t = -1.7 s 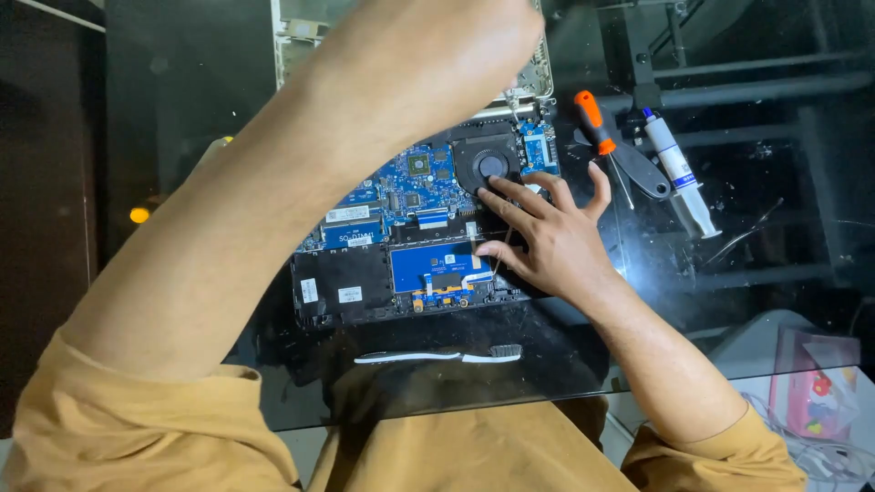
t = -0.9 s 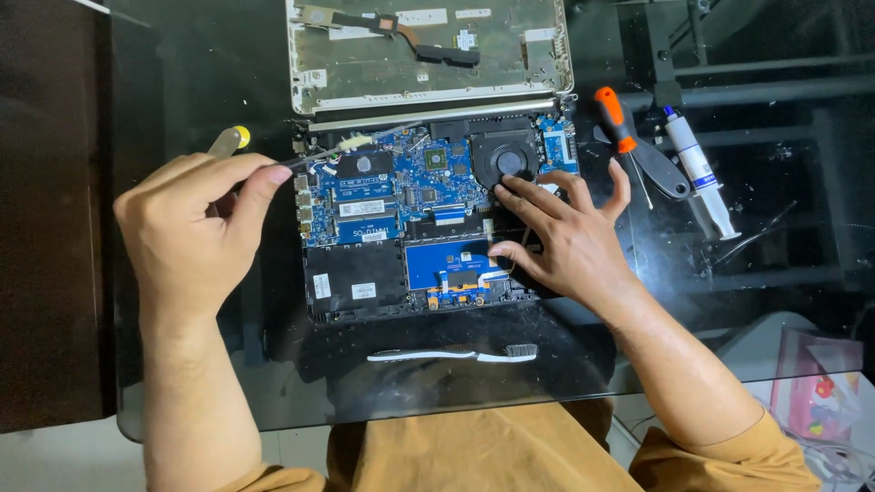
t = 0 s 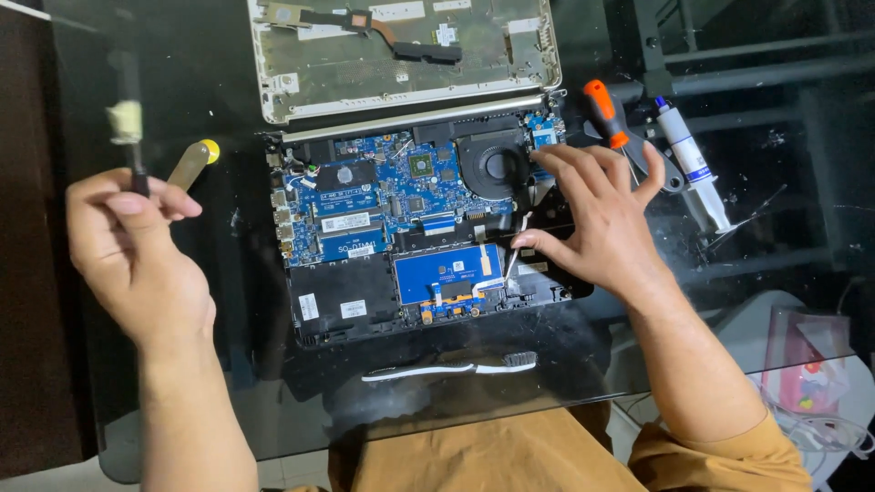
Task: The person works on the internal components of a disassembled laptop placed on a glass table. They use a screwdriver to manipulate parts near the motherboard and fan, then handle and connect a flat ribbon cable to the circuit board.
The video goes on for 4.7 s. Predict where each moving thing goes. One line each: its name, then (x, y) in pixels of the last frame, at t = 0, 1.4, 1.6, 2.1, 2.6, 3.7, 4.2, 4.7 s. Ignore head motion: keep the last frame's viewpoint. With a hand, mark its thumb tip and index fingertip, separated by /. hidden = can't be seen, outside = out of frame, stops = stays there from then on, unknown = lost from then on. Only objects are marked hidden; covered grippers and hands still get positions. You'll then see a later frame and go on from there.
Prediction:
long thin screwdriver with tape on its shaft: (126, 123) (312, 166) (335, 196) (387, 281) (408, 282) (397, 286) stops
left hand: (133, 188)/(152, 190) (260, 205)/(259, 191) (280, 231)/(279, 213) (337, 306)/(335, 286) (364, 303)/(359, 287) (327, 299)/(312, 284) (324, 304)/(312, 300) (319, 310)/(308, 301)
right hand: (510, 243)/(535, 155) (475, 270)/(474, 192) (477, 275)/(475, 194) (490, 254)/(486, 197) (502, 236)/(505, 194) (517, 225)/(514, 200) (584, 194)/(548, 189) (578, 135)/(558, 112)

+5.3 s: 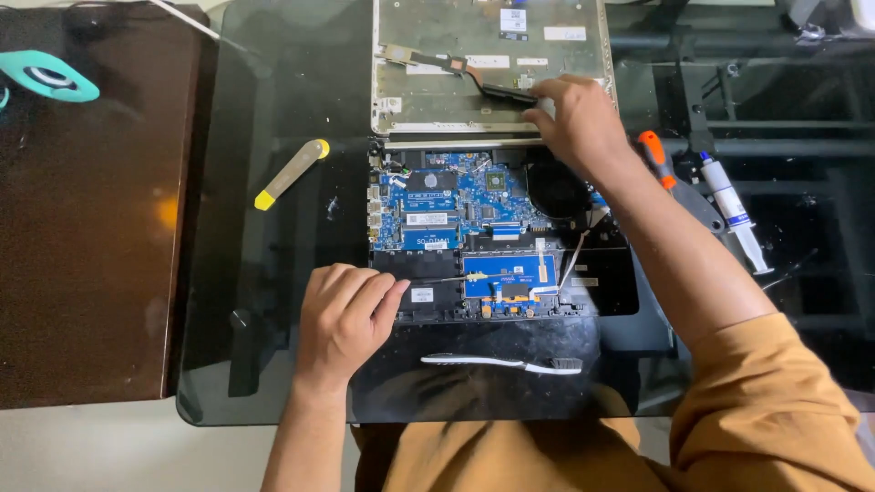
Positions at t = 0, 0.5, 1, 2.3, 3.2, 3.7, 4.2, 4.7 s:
black and copper heat pipe heatsink: (463, 67) (463, 65) (474, 42) (494, 289) (510, 310) (510, 292) (511, 209) (499, 200)
left hand: (406, 287)/(393, 282) (408, 289)/(396, 280) (407, 288)/(395, 279) (399, 326)/(366, 297) (394, 330)/(381, 303) (404, 309)/(396, 281) (429, 220)/(431, 214) (415, 214)/(420, 208)
right hand: (526, 112)/(532, 94) (523, 105)/(535, 99) (560, 89)/(549, 84) (614, 279)/(590, 306) (617, 283)/(593, 272) (603, 269)/(593, 247) (597, 192)/(590, 171) (586, 183)/(580, 164)

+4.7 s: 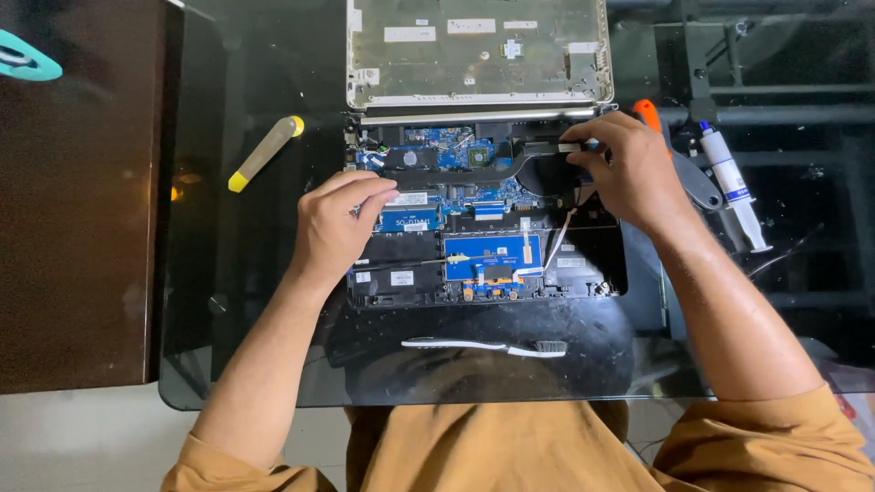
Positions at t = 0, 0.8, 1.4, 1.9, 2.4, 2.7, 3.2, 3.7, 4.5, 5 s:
black and copper heat pipe heatsink: (479, 176) (477, 161) (481, 162) (478, 159) stops
left hand: (392, 193)/(397, 186) (388, 179)/(397, 173) (398, 183)/(407, 177) (390, 180)/(397, 172) (387, 177)/(392, 167) stops
right hand: (574, 156)/(568, 135) (571, 141)/(563, 124) (577, 139)/(571, 122) (573, 137)/(562, 123) (569, 137)/(560, 120) (564, 135)/(559, 123) (556, 128)/(554, 121) (555, 129)/(555, 115) (552, 118)/(549, 116) (553, 121)/(554, 116)

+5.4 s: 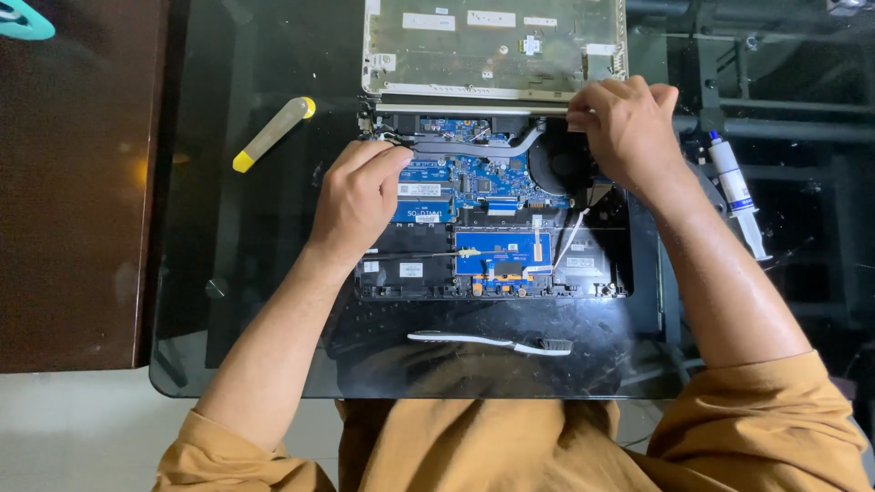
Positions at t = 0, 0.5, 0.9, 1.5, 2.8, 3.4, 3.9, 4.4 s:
left hand: (401, 160)/(412, 154) (412, 164)/(418, 152) (414, 175)/(420, 171) (403, 167)/(409, 164) (399, 163)/(410, 150) (410, 162)/(411, 147) (440, 146)/(465, 130) (450, 136)/(466, 125)
right hand: (570, 121)/(576, 115) (575, 125)/(569, 120) (579, 148)/(584, 132) (562, 141)/(567, 124) (576, 122)/(564, 124) stops

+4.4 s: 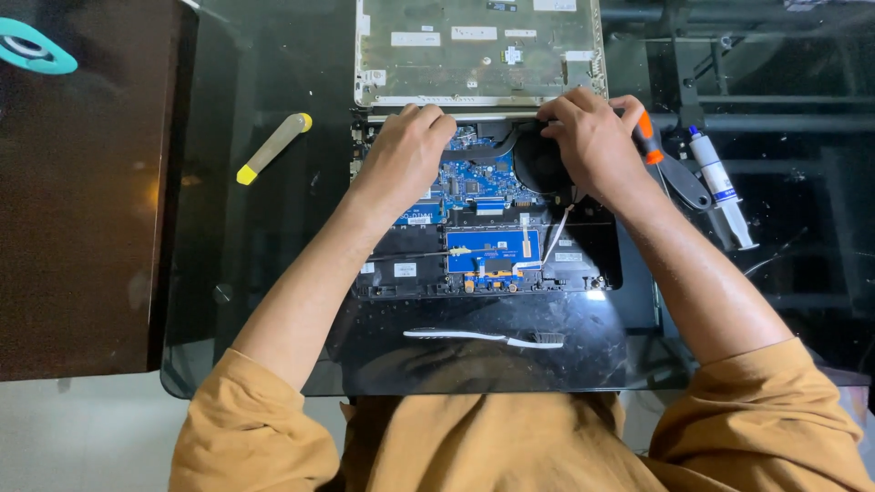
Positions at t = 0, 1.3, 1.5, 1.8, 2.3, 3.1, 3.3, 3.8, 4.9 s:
left hand: (438, 143)/(452, 132) (407, 173)/(423, 155) (404, 175)/(423, 149) (418, 170)/(427, 147) (424, 163)/(427, 154) (390, 158)/(390, 154) (388, 154)/(387, 153) (384, 154)/(387, 136) (380, 146)/(390, 132)
right hand: (556, 121)/(544, 123) (553, 125)/(540, 118) (560, 123)/(540, 121) (552, 128)/(532, 123) (519, 161)/(521, 133) (498, 155)/(499, 148) stops

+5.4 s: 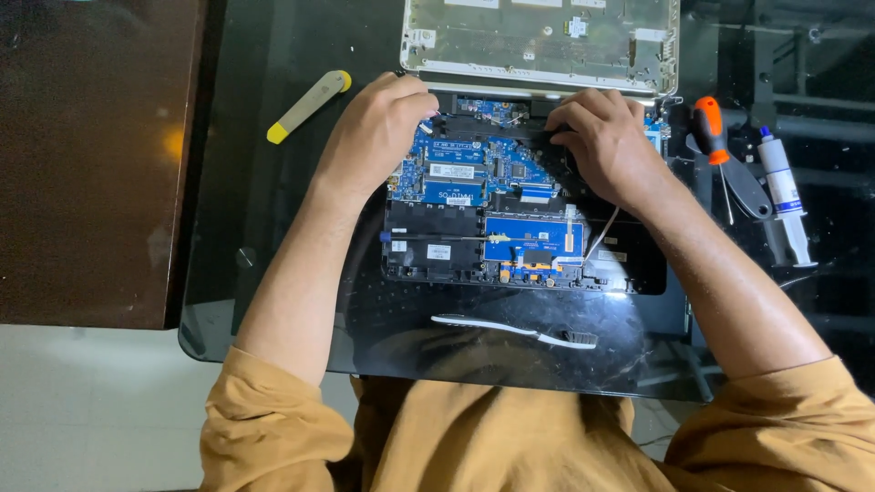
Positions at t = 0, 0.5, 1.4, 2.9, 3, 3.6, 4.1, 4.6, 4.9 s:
long thin screwdriver with tape on its shaft: (496, 238) (496, 238) (496, 238) (496, 238) (496, 238) (496, 238) (496, 238) (502, 234) (532, 199)
black and copper heat pipe heatsink: (518, 131) (520, 131) (533, 135) (531, 134) (533, 130) stops
left hand: (420, 115)/(436, 104) (422, 113)/(436, 109) (430, 110)/(440, 104) (456, 122)/(445, 96) (456, 121)/(456, 104) (468, 159)/(476, 147) (473, 296)/(471, 272) (448, 249)/(453, 228) (463, 188)/(480, 172)
right hand: (559, 135)/(553, 126) (557, 136)/(550, 124) (609, 153)/(640, 122) (609, 151)/(638, 116) (615, 146)/(631, 117) (605, 164)/(590, 137) (683, 145)/(659, 135) (627, 168)/(623, 166) (600, 193)/(593, 188)

